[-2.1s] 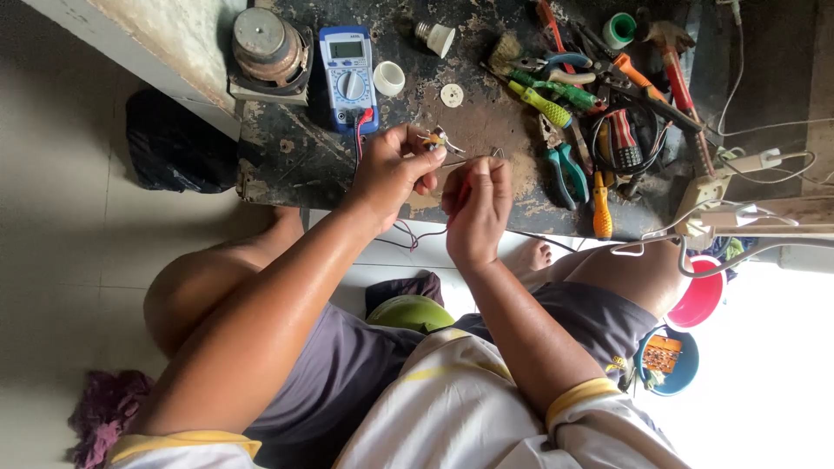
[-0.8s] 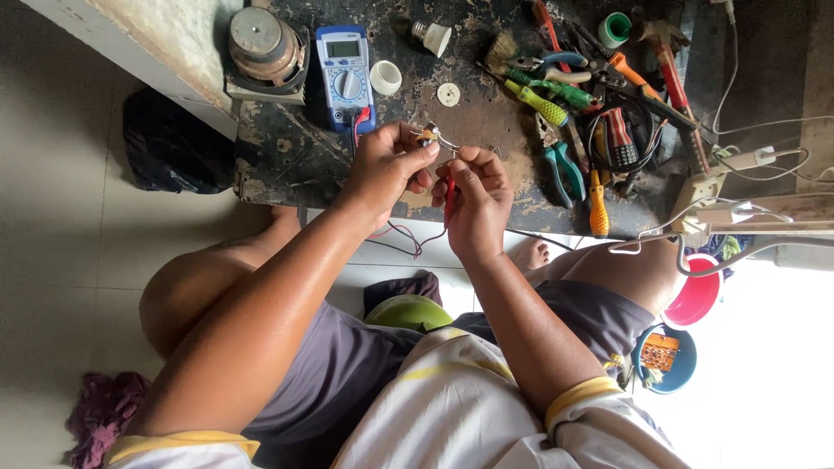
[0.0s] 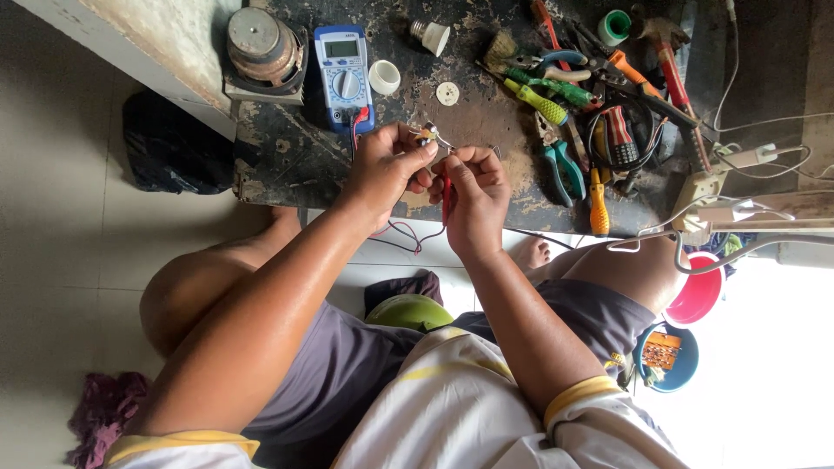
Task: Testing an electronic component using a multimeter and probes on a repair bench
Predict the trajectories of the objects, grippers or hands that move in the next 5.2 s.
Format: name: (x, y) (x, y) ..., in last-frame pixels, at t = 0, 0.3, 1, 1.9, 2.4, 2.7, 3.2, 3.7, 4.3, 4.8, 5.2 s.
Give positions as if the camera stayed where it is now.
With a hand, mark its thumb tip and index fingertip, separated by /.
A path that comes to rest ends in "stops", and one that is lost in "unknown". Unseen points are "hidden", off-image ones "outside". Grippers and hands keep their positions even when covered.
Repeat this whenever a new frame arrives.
left hand: (440, 143)/(427, 148) (440, 145)/(427, 149) (454, 161)/(440, 151) (453, 174)/(437, 158) (452, 177)/(438, 160) (456, 166)/(440, 155) (447, 153)/(440, 149) stops
right hand: (452, 157)/(455, 158) (454, 155)/(453, 158) (460, 157)/(459, 163) (456, 169)/(454, 174) (455, 171)/(453, 175) (463, 166)/(460, 169) (463, 165)/(460, 168) (458, 169)/(456, 172) stops

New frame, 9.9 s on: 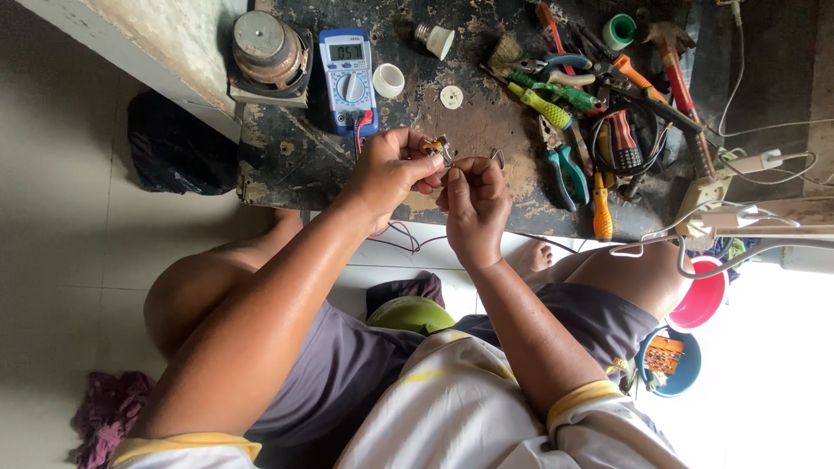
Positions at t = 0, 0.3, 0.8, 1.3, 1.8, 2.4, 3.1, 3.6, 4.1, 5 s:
small circuit board with wire leads: (435, 146) (431, 136) (431, 117) (416, 90) (431, 121) (458, 192) (464, 190) (463, 183) (453, 190) (455, 192)
black multimeter probe: hidden hidden hidden (440, 131) (485, 103) stops
left hand: (445, 156)/(436, 151) (442, 147)/(435, 142) (440, 127)/(433, 123) (427, 98)/(418, 96) (438, 132)/(430, 131) (463, 201)/(453, 194) (474, 193)/(465, 192) (472, 186)/(464, 182) (462, 195)/(456, 187) (462, 199)/(465, 190)
right hand: (456, 172)/(456, 169) (462, 171)/(467, 159) (409, 183)/(413, 179) (448, 152)/(456, 138) (489, 141)/(495, 118) (466, 214)/(461, 210) (477, 212)/(471, 211) (479, 206)/(473, 206) (477, 213)/(471, 211) (498, 184)/(490, 170)

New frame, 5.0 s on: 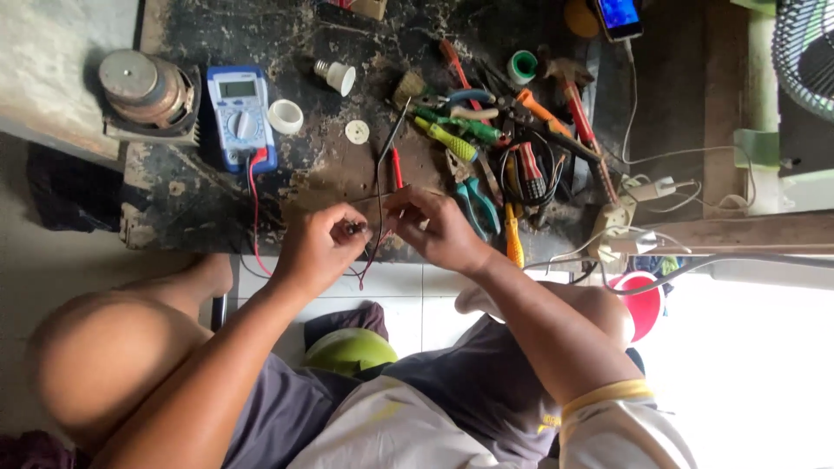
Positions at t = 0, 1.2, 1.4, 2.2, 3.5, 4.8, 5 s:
small circuit board with wire leads: (354, 228) (369, 192) (368, 188) (347, 194) (367, 190) (359, 186) (352, 185)
left hand: (362, 235)/(365, 226) (369, 210)/(367, 209) (366, 202)/(362, 207) (347, 202)/(346, 215) (360, 195)/(359, 203) (352, 189)/(354, 200) (349, 192)/(346, 199)
right hand: (390, 221)/(382, 206) (381, 188)/(377, 183) (382, 189)/(379, 186) (364, 190)/(362, 197) (373, 194)/(374, 195) (367, 188)/(368, 200) (363, 189)/(363, 188)

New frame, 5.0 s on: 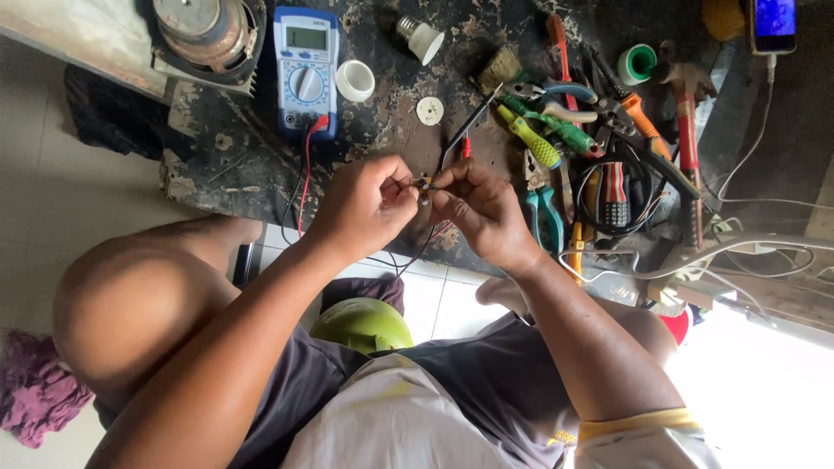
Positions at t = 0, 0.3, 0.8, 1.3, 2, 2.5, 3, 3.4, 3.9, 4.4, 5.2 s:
small circuit board with wire leads: (421, 185) (429, 190) (431, 189) (414, 171) (367, 152) (340, 172) (335, 195) (337, 205) (344, 211) (334, 210) (340, 217)
left hand: (416, 192)/(410, 198) (423, 200)/(418, 204) (417, 196)/(424, 178) (400, 181)/(402, 170) (362, 167)/(350, 160) (333, 185)/(319, 182) (328, 206)/(316, 202) (327, 216)/(319, 207) (331, 222)/(328, 213) (321, 215)/(316, 212) (323, 227)/(329, 230)
right hand: (434, 194)/(433, 190) (440, 193)/(436, 193) (439, 194)/(439, 173) (436, 204)/(434, 173) (419, 212)/(419, 202) (420, 215)/(415, 203) (414, 216)/(414, 208) (410, 217)/(408, 209) (409, 217)/(407, 213) (404, 213)/(409, 213) (408, 212)/(407, 204)

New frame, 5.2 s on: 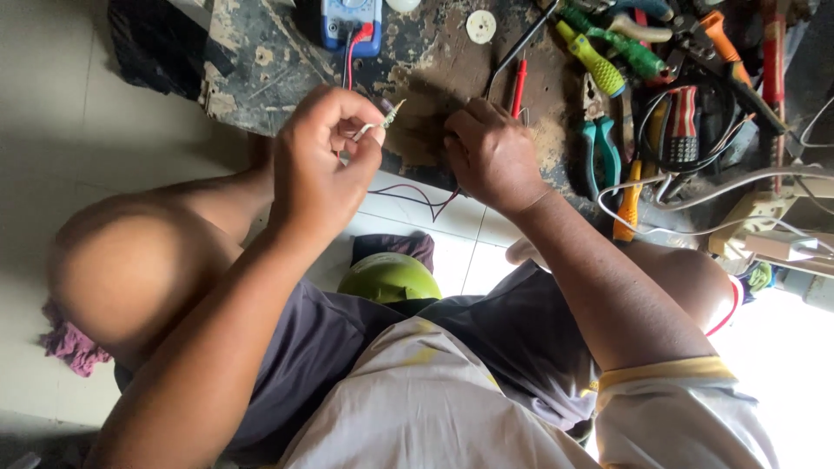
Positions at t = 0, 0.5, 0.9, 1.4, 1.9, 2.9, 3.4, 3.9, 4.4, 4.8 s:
small circuit board with wire leads: (388, 119) (416, 118) (423, 131) (425, 131) (429, 130) (419, 133) (419, 139) (416, 142) (418, 141) (409, 143)
left hand: (370, 131)/(377, 131) (389, 137)/(404, 140) (410, 143)/(409, 158) (422, 158)/(420, 161) (416, 147)/(414, 123) (400, 137)/(400, 134) (400, 140)/(396, 144) (396, 141)/(392, 145) (399, 141)/(393, 148) (387, 143)/(387, 142)
right hand: (453, 139)/(452, 130) (448, 134)/(449, 122) (437, 146)/(430, 138) (424, 144)/(427, 135) (438, 137)/(436, 134) (426, 144)/(422, 141) (429, 147)/(425, 159) (427, 149)/(422, 159) (424, 149)/(417, 157) (420, 149)/(414, 158)

